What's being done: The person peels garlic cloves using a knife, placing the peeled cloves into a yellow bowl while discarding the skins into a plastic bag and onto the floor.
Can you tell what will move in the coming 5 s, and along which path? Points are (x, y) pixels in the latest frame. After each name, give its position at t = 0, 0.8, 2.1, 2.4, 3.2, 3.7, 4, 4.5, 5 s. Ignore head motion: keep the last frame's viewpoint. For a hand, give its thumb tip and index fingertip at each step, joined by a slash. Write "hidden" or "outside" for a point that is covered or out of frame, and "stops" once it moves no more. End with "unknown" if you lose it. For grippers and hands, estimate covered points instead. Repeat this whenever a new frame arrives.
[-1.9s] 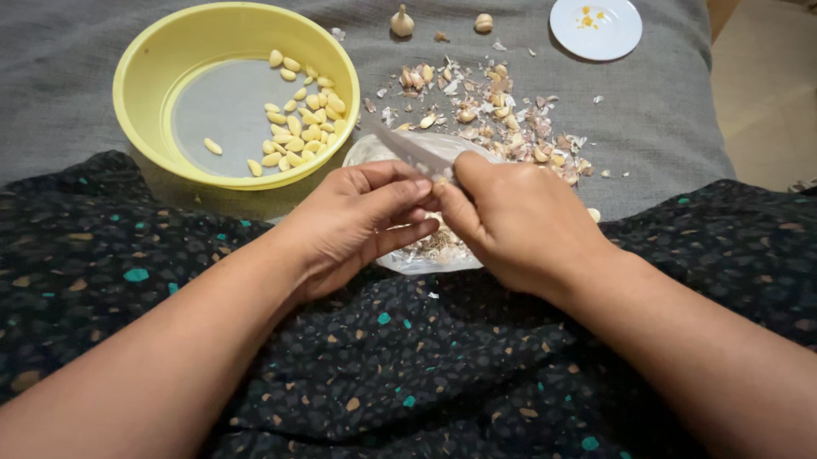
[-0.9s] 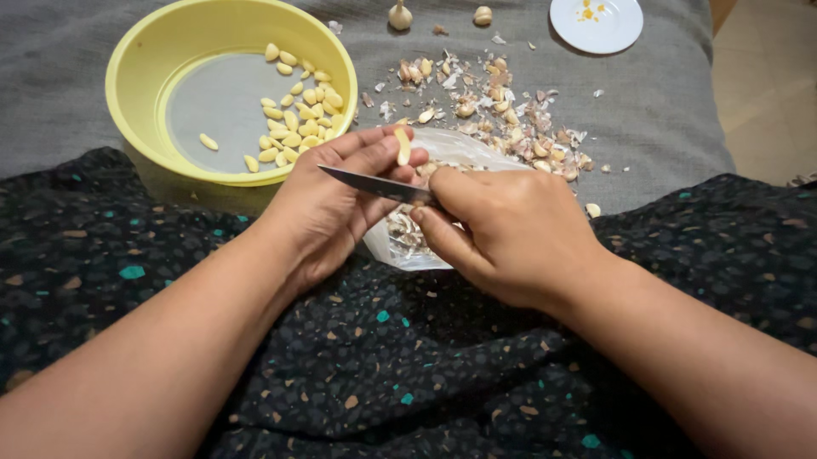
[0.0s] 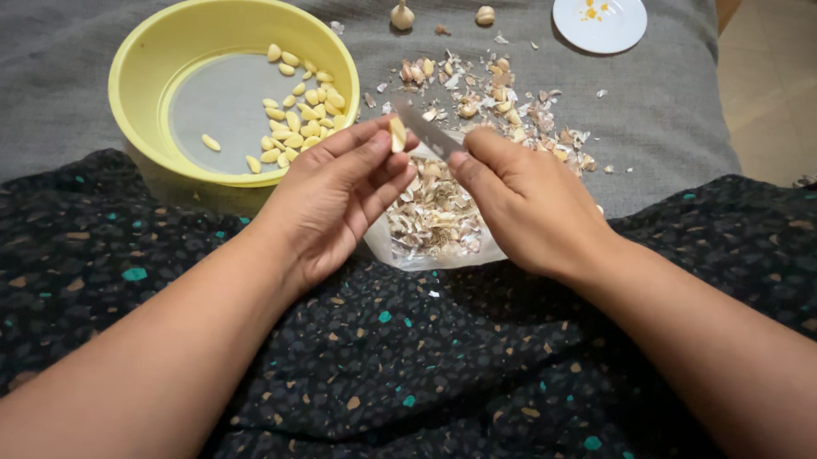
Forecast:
kitchen knife with dark handle: (447, 147) (461, 171) (463, 170) (462, 173) (468, 143) (435, 167) (442, 150) (447, 147) (453, 143)
garlic clove: (397, 134) (394, 140) (395, 136) (396, 139) (411, 145) (423, 157) (431, 165) (431, 160) (428, 155)
left hand: (380, 135)/(401, 124) (375, 135)/(400, 130) (379, 140)/(399, 128) (376, 143)/(397, 129) (395, 147)/(409, 132) (409, 168)/(431, 150) (417, 164)/(428, 159) (413, 165)/(427, 153) (412, 162)/(421, 144)
right hand: (455, 156)/(474, 181) (477, 179)/(490, 197) (476, 173)/(507, 195) (472, 177)/(503, 194) (437, 177)/(495, 181) (427, 191)/(466, 192) (429, 184)/(474, 176) (432, 183)/(479, 172) (441, 174)/(479, 170)

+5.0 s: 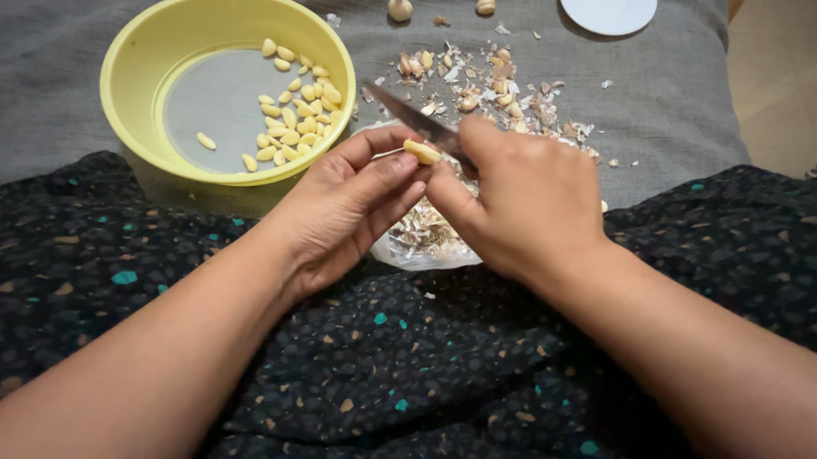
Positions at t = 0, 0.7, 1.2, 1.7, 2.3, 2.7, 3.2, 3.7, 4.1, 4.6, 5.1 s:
kitchen knife with dark handle: (447, 139) (445, 141) (446, 135) (444, 135) (475, 121) (467, 132) (457, 147) (459, 147) (463, 151) (460, 154) (511, 105)
garlic clove: (421, 152) (423, 150) (422, 147) (423, 148) (415, 145) (425, 155) (426, 161) (423, 159) (431, 167) (434, 173) (429, 179)
left hand: (406, 159)/(415, 140) (412, 160)/(413, 145) (414, 158)/(417, 143) (416, 160)/(418, 145) (404, 151)/(412, 133) (417, 168)/(420, 152) (422, 177)/(423, 163) (420, 169)/(420, 157) (428, 180)/(426, 168) (425, 185)/(426, 172) (427, 192)/(423, 178)
right hand: (435, 171)/(473, 166) (437, 161)/(471, 183) (436, 151)/(480, 180) (435, 150)/(474, 185) (438, 145)/(499, 162) (440, 165)/(457, 171) (441, 175)/(468, 183) (442, 188)/(464, 175) (448, 187)/(465, 176) (436, 184)/(475, 185) (470, 128)/(471, 146)

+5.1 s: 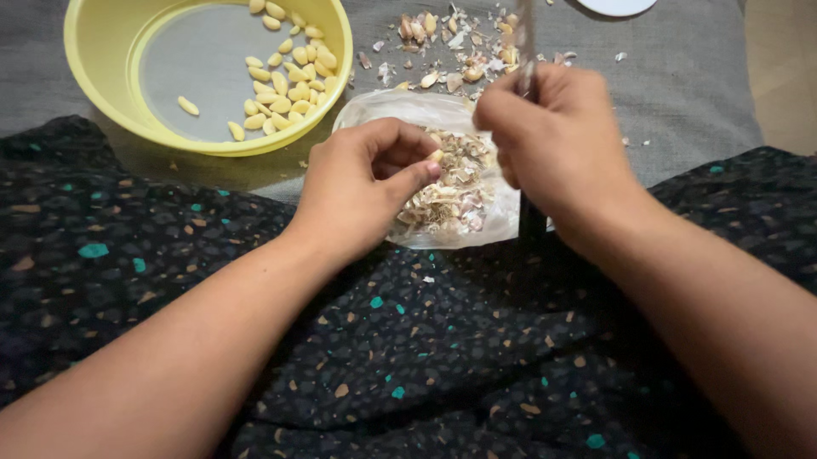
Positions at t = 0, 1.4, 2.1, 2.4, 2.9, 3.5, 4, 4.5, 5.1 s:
kitchen knife with dark handle: (526, 79) (500, 107) (494, 102) (501, 101) (491, 111) (512, 99) (487, 112) stops
garlic clove: (435, 157) (432, 140) (423, 161) (433, 142) (422, 139) (429, 152) stops
left hand: (433, 170)/(429, 156) (425, 146)/(425, 147) (398, 144)/(386, 161) (429, 155)/(429, 145) (417, 146)/(419, 116) (423, 160)/(419, 134) (423, 157)/(414, 148) (419, 144)/(417, 152) (410, 150)/(419, 165)
right hand: (482, 102)/(482, 122) (435, 141)/(444, 135) (437, 153)/(439, 149) (440, 144)/(452, 134) (437, 146)/(431, 153) (450, 146)/(460, 120) (433, 153)/(433, 147) (435, 161)/(440, 159) (426, 175)/(440, 169)

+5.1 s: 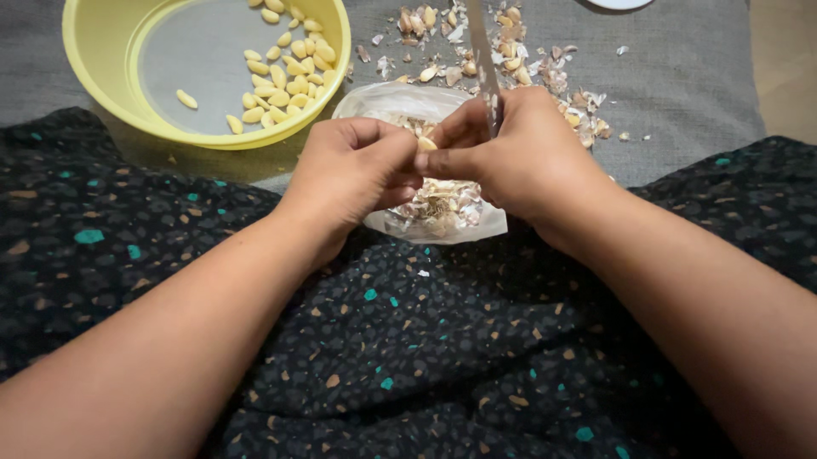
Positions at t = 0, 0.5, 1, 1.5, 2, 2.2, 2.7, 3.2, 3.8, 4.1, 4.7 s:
kitchen knife with dark handle: (493, 102) (479, 111) (504, 96) (538, 101) (521, 103) (480, 66) (454, 109) (455, 100) (453, 104) (448, 103) (444, 93)
garlic clove: (426, 145) (422, 146) (438, 117) (451, 104) (438, 111) (407, 91) (395, 83) (400, 86) (395, 87) (402, 89) hidden
left hand: (411, 141)/(419, 157) (414, 148)/(415, 162) (411, 128)/(424, 143) (426, 133)/(407, 131) (427, 126)/(440, 114) (394, 97)/(402, 82) (382, 89)/(388, 72) (384, 92)/(393, 76) (386, 97)/(389, 80) (391, 98)/(396, 82) (432, 135)/(443, 124)
right hand: (427, 166)/(441, 161) (426, 166)/(426, 156) (444, 125)/(430, 114) (458, 112)/(462, 101) (455, 122)/(471, 105) (478, 70)/(488, 95) (451, 123)/(470, 156) (461, 110)/(477, 143) (447, 123)/(466, 149) (453, 112)/(470, 140) (444, 108)/(462, 137)

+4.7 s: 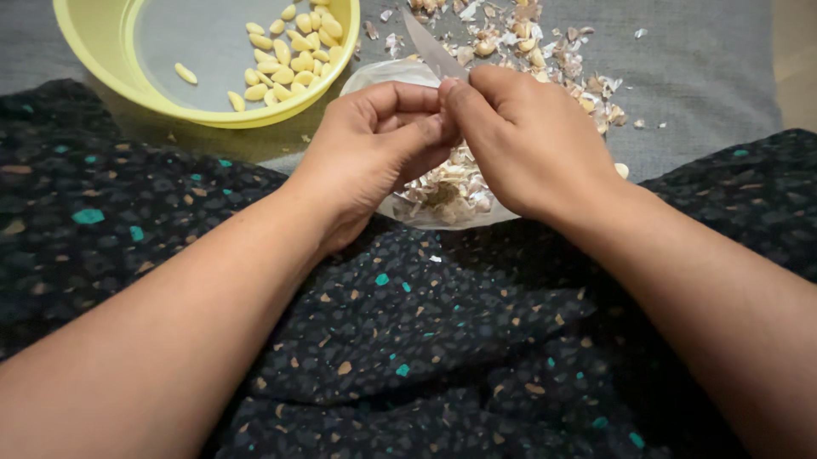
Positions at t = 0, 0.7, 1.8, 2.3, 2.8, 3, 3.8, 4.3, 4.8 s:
kitchen knife with dark handle: (454, 74) (443, 77) (451, 90) (485, 80) (486, 88) (481, 90) (479, 103) (472, 113) (478, 116)
garlic clove: hidden hidden (438, 107) (411, 94) (421, 120) (428, 119) (438, 135) (441, 149) (437, 144)
left hand: (441, 118)/(451, 107) (432, 117)/(441, 107) (430, 119)/(440, 113) (397, 95)/(400, 71) (410, 100)/(411, 99) (420, 111)/(427, 105) (419, 128)/(427, 132) (424, 150)/(415, 157) (424, 142)/(417, 149)
right hand: (455, 90)/(471, 121) (441, 91)/(465, 120) (453, 103)/(468, 134) (462, 130)/(507, 117) (491, 137)/(483, 87) (436, 129)/(450, 113) (438, 148)/(451, 132) (433, 166)/(453, 140) (435, 160)/(442, 140)

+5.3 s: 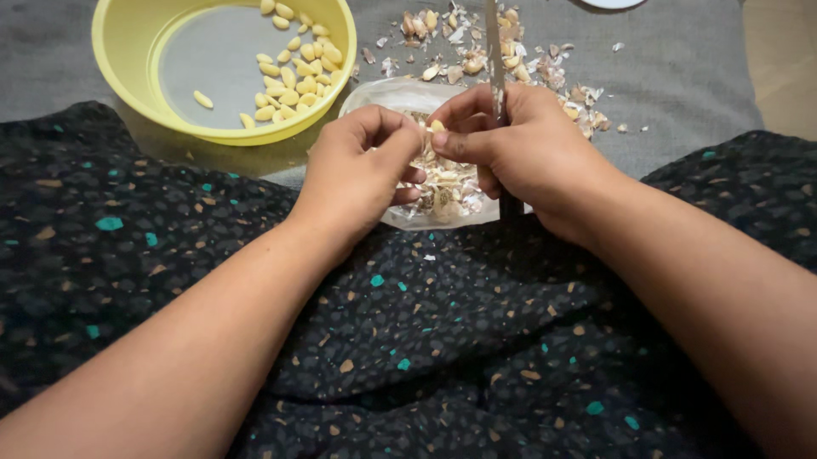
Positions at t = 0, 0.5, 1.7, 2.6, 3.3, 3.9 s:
kitchen knife with dark handle: (498, 97) (487, 108) (536, 78) (519, 91) (528, 86) (529, 93)
garlic clove: (437, 129) (439, 147) (461, 98) (444, 116) (450, 109) (443, 108)
left hand: (419, 130)/(422, 140) (423, 142)/(424, 154) (412, 133)/(417, 142) (413, 136)/(414, 104) (401, 100)/(406, 89) (436, 122)/(451, 112)
right hand: (436, 140)/(436, 132) (437, 164)/(444, 144) (468, 99)/(469, 93) (455, 116)/(447, 108) (458, 110)/(455, 102) (454, 114)/(471, 85)

